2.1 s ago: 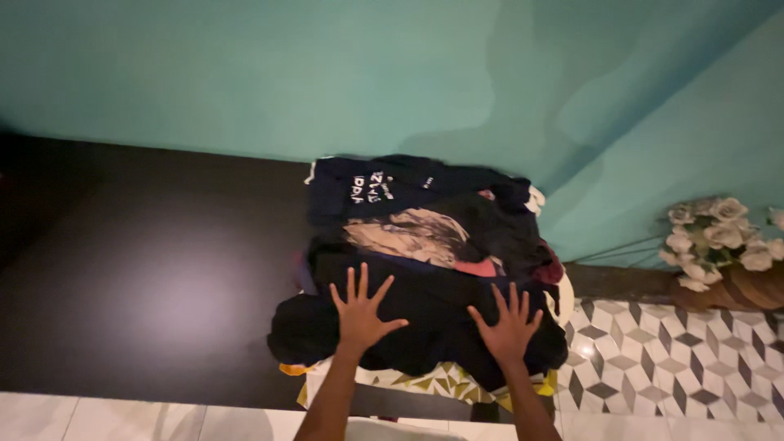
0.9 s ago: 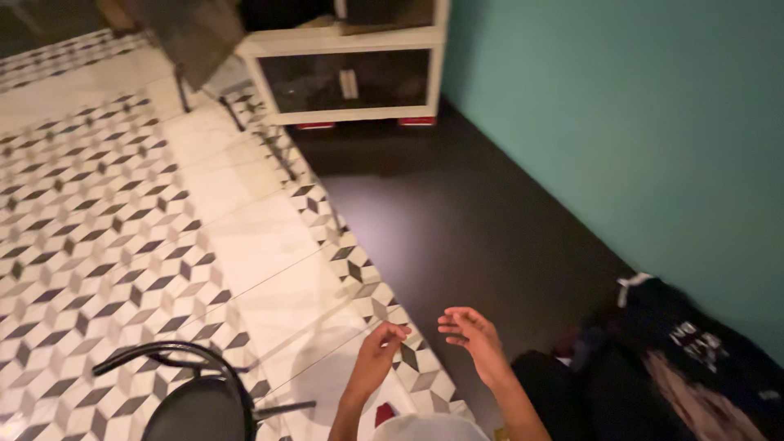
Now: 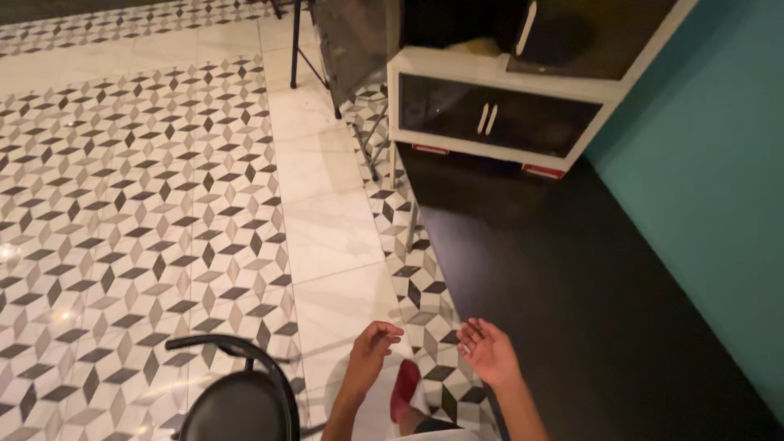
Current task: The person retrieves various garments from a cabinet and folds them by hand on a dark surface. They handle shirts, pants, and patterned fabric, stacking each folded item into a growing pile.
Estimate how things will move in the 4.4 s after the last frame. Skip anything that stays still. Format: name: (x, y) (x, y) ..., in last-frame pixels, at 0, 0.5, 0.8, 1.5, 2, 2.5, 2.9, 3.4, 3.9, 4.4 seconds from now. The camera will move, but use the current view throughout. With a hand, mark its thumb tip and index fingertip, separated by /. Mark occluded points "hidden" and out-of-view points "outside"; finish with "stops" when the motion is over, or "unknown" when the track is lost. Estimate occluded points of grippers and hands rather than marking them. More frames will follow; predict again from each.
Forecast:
black T-shirt with blue print: hidden outside outside outside outside (438, 8) (436, 24) (418, 40) (408, 81) (423, 66)
left hand: (387, 335)/(393, 332) (402, 178)/(409, 181) (393, 130)/(399, 133) (366, 101)/(373, 105) (399, 29)/(398, 16) (410, 14)/outside (419, 20)/outside (400, 106)/(387, 91) (403, 118)/(399, 110) (405, 117)/(408, 103)
right hand: (482, 322)/(474, 324) (488, 144)/(478, 146) (464, 39)/(457, 45) outside outside (449, 10)/(453, 9) outside/(470, 3) outside outside (438, 2)/(444, 6)

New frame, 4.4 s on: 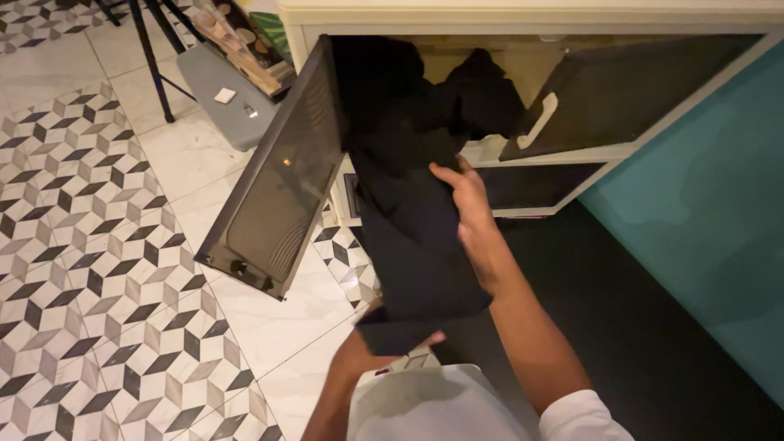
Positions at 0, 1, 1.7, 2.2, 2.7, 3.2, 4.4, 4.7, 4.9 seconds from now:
black T-shirt with blue print: (416, 233) (477, 244) (498, 238) (569, 359) (572, 344) (551, 366) outside outside outside
plain dark navy garment: (429, 83) (393, 95) (364, 82) (388, 78) (399, 82) (399, 82) hidden hidden hidden
smoky cabinet door with white handle: (625, 96) (640, 110) (669, 106) (739, 172) (739, 172) (739, 172) hidden hidden hidden
left hand: (421, 341)/(413, 305) (465, 127)/(472, 90) (441, 38)/(420, 18) (454, 70)/(426, 23) (507, 280)/(485, 278) (524, 320)/(522, 321) outside outside outside
right hand: (434, 163)/(433, 148) (505, 245)/(509, 220) (554, 298)/(550, 280) (655, 348)/(633, 346) (687, 368)/(668, 364) (595, 409)/(606, 372) outside outside outside

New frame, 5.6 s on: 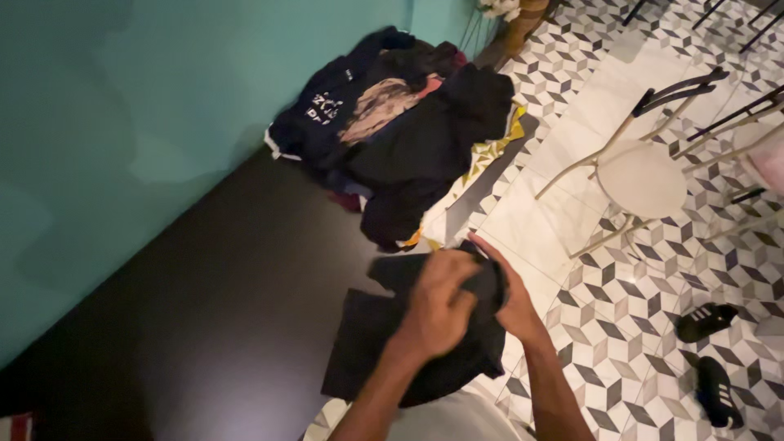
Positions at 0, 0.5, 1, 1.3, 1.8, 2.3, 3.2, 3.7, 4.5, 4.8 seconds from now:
black T-shirt with blue print: (410, 331) (533, 252) (567, 148) (504, 130) (375, 93) (321, 77) (307, 102) stops
left hand: (468, 288)/(474, 268) (522, 271)/(507, 255) (480, 236)/(473, 218) (418, 175)/(408, 167) (291, 43)/(282, 41) (248, 10)/outside (295, 76)/(264, 66) (321, 102)/(299, 95) (324, 107)/(304, 105) (363, 162)/(353, 163)
right hand: (487, 290)/(479, 253) (593, 202)/(572, 193) (652, 86)/(628, 69) outside outside outside (339, 37)/(334, 16) (382, 65)/(374, 42) (384, 63)/(377, 49) (401, 80)/(394, 77)

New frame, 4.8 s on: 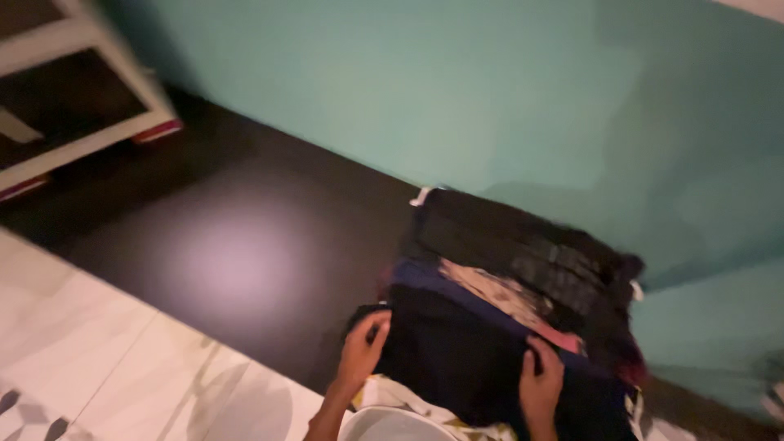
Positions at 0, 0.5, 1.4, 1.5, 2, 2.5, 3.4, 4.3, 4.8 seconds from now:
left hand: (386, 326)/(386, 316) (174, 426)/(191, 421) outside outside outside outside outside outside outside
right hand: (526, 350)/(528, 340) (229, 383)/(224, 376) (100, 347)/(100, 349) (90, 335)/(90, 336) outside outside outside outside outside

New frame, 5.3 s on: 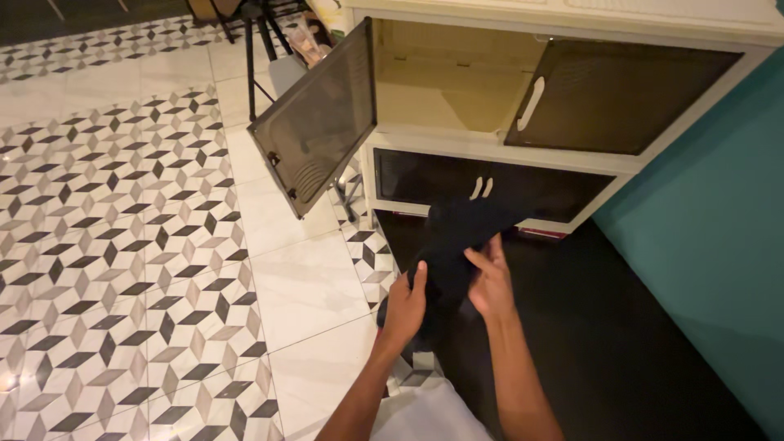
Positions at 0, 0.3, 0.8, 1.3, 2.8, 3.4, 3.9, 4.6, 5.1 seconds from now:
plain dark navy garment: (447, 257) (455, 276) (493, 341) (530, 364) outside outside hidden hidden hidden
left hand: (422, 264)/(427, 279) (427, 283)/(428, 271) (486, 314)/(488, 318) (504, 355)/(526, 364) outside outside unknown
right hand: (466, 254)/(479, 216) (470, 278)/(481, 235) (538, 336)/(547, 336) (596, 398)/(616, 362) outside unknown

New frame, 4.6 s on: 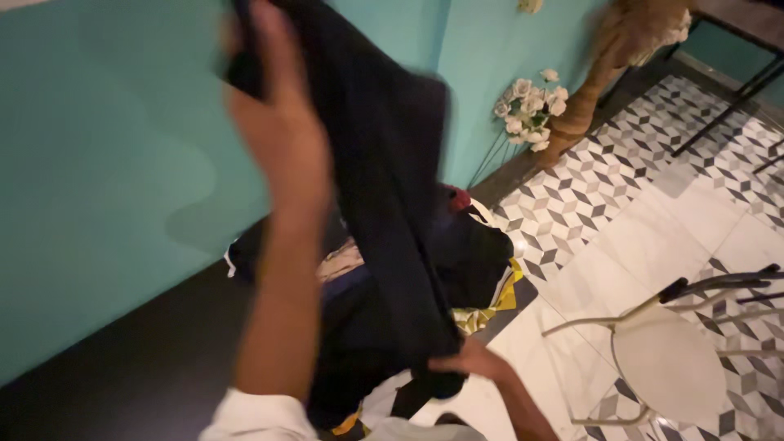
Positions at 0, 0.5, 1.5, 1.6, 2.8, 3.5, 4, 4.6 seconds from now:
plain dark navy garment: (380, 184) (276, 121) (334, 175) (318, 230) (333, 249) stops
left hand: (273, 44)/(269, 20) (29, 86)/(24, 112) (175, 240)/(165, 243) (215, 277)/(184, 277) (290, 254)/(265, 250) (328, 277)/(301, 272) (359, 312)/(333, 303) outside
right hand: (432, 366)/(430, 329) (517, 112)/(503, 118) (450, 21)/(436, 28) (383, 109)/(388, 104) (361, 207)/(359, 173) (391, 224)/(386, 205) (397, 229)/(391, 215) (357, 428)/(337, 398)

